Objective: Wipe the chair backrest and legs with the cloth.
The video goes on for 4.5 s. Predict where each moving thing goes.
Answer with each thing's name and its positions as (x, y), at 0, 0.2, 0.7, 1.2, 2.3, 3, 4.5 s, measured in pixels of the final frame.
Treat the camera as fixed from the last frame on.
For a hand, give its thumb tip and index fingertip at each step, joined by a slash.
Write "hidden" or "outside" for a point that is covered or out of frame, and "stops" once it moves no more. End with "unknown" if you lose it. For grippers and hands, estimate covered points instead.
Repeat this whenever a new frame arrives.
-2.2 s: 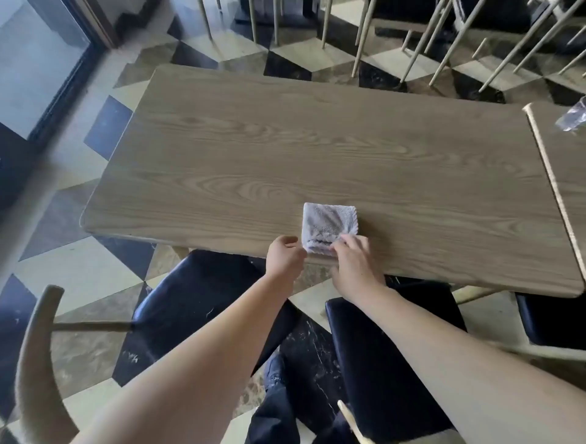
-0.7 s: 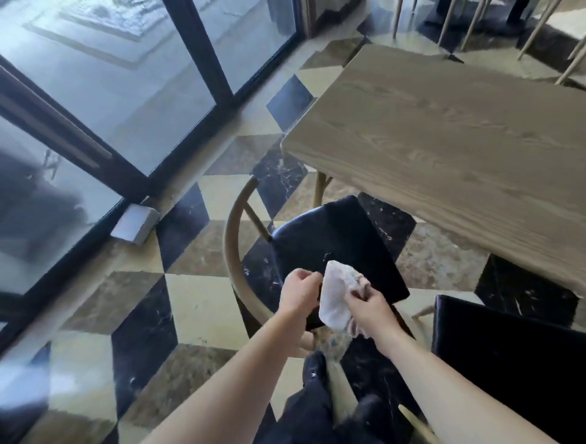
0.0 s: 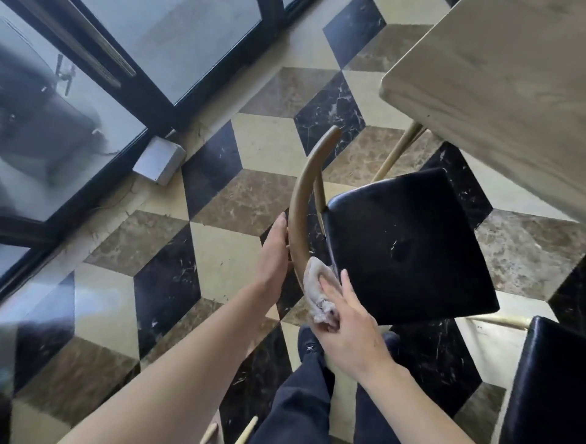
small white cloth: (320, 291) (315, 283) (306, 174) (381, 368) (406, 370) (316, 178) (313, 231)
left hand: (284, 218)/(305, 216) (263, 194)/(290, 199) (252, 201)/(282, 208) (279, 199)/(291, 202) (322, 228)/(288, 205) (293, 165)/(315, 170) (317, 149)/(314, 138)
right hand: (312, 315)/(320, 268) (306, 309)/(323, 261) (290, 190)/(305, 160) (383, 379)/(363, 347) (413, 398)/(401, 342) (305, 177)/(324, 161) (303, 252)/(310, 216)

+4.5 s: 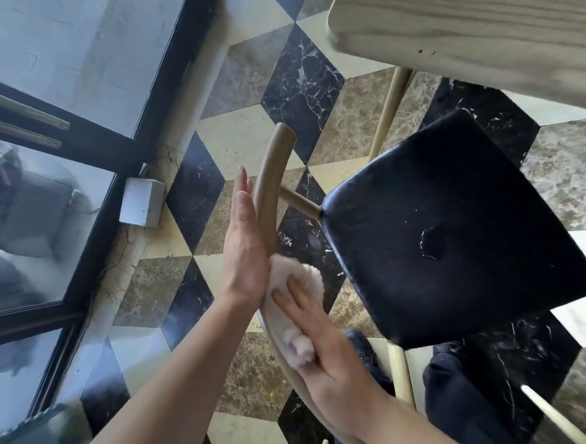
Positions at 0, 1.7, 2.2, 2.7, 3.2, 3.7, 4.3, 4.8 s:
small white cloth: (293, 302) hidden (218, 230) (307, 410) outside (241, 189) (305, 405) (254, 136)
left hand: (244, 190)/(246, 161) (174, 277)/(233, 252) (183, 307)/(221, 276) (166, 335)/(207, 293) (185, 352)/(234, 312) (202, 360)/(234, 318) (193, 343)/(220, 313) (212, 273)/(243, 254)

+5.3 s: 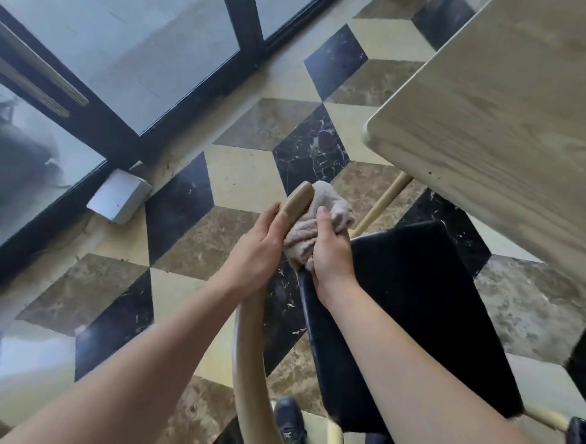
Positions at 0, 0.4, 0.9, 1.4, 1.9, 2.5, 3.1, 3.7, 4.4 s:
small white cloth: (316, 222) (309, 226) (296, 249) (287, 238) (297, 243) (298, 254) (292, 245) (302, 248) outside
left hand: (283, 210)/(280, 197) (315, 180)/(306, 168) (315, 172)/(320, 200) (319, 175)/(320, 187) (329, 192)/(319, 163) (334, 225)/(339, 201) (330, 223)/(331, 204) (333, 224)/(333, 204) (343, 395)/(350, 347)
right hand: (318, 209)/(306, 217) (298, 238)/(303, 218) (302, 258)/(295, 217) (282, 262)/(296, 218) (292, 259)/(297, 228) (290, 269)/(293, 247) (291, 257)/(298, 234) (286, 264)/(303, 226) outside/(340, 439)

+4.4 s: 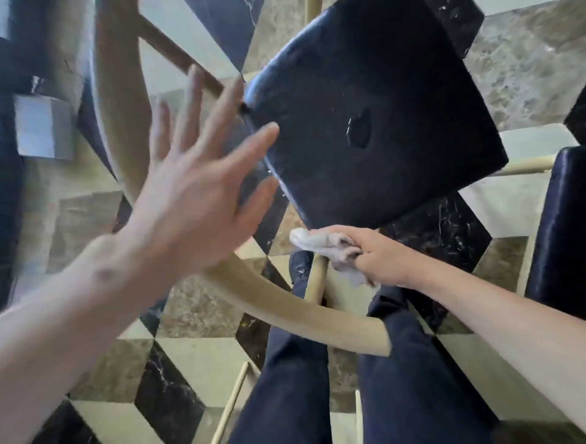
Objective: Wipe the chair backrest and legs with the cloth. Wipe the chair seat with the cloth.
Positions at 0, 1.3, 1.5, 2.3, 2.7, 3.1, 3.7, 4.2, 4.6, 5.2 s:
small white cloth: (330, 248) (313, 253) (322, 249) (326, 250) (366, 227) (429, 129) (370, 120) (371, 127) (351, 89) (365, 14)
right hand: (360, 257)/(314, 240) (319, 270)/(306, 249) (326, 267)/(311, 244) (338, 274)/(316, 240) (369, 226)/(355, 216) (427, 137)/(438, 96) (352, 139)/(356, 103) (370, 149)/(356, 130) (327, 99)/(334, 72) (339, 15)/outside

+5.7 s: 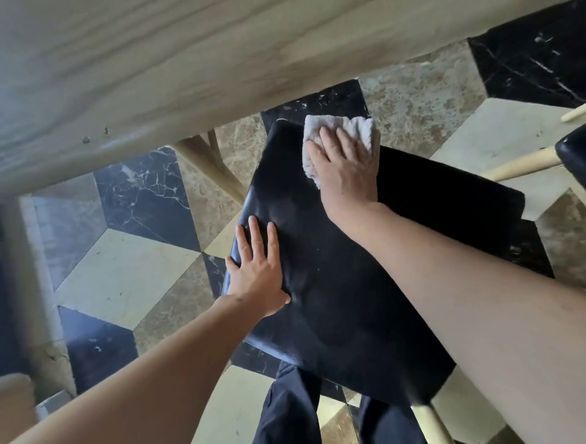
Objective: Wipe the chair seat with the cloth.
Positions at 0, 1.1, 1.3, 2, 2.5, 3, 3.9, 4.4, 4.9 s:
small white cloth: (341, 146) (466, 287) (447, 337) (506, 231) (463, 351) (434, 307) (296, 191) (283, 252) (276, 264)
left hand: (290, 294)/(266, 223) (390, 294)/(406, 247) (386, 318)/(406, 272) (361, 308)/(398, 265) (360, 321)/(393, 276) (274, 288)/(283, 240) (252, 208)/(260, 208) (265, 234)/(265, 213) (241, 215)/(239, 194)
right hand: (329, 168)/(314, 137) (472, 321)/(434, 292) (451, 373)/(417, 342) (513, 269)/(480, 224) (478, 385)/(436, 358) (462, 330)/(419, 283) (279, 219)/(266, 186) (249, 281)/(246, 256) (275, 289)/(251, 266)

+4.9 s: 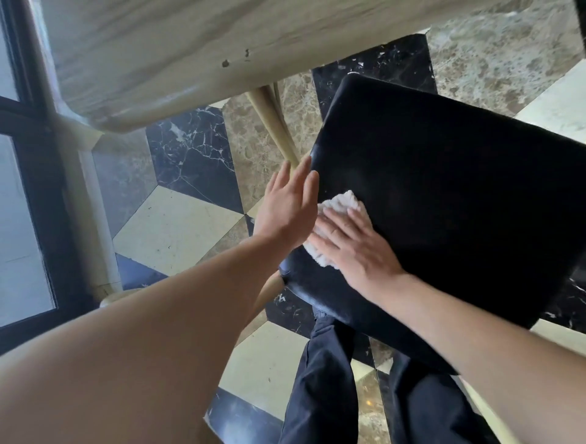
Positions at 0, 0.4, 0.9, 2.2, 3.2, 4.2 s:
small white cloth: (335, 226) (355, 138) (317, 255) (470, 341) (409, 299) (305, 182)
left hand: (311, 172)/(306, 152) (289, 184)/(272, 173) (272, 157)/(289, 173) (383, 338)/(390, 274) (354, 308)/(339, 258) (370, 291)/(348, 244)
right hand: (333, 251)/(310, 226) (337, 156)/(326, 126) (305, 271)/(289, 253) (494, 378)/(461, 372) (424, 332)/(393, 313) (318, 193)/(290, 187)

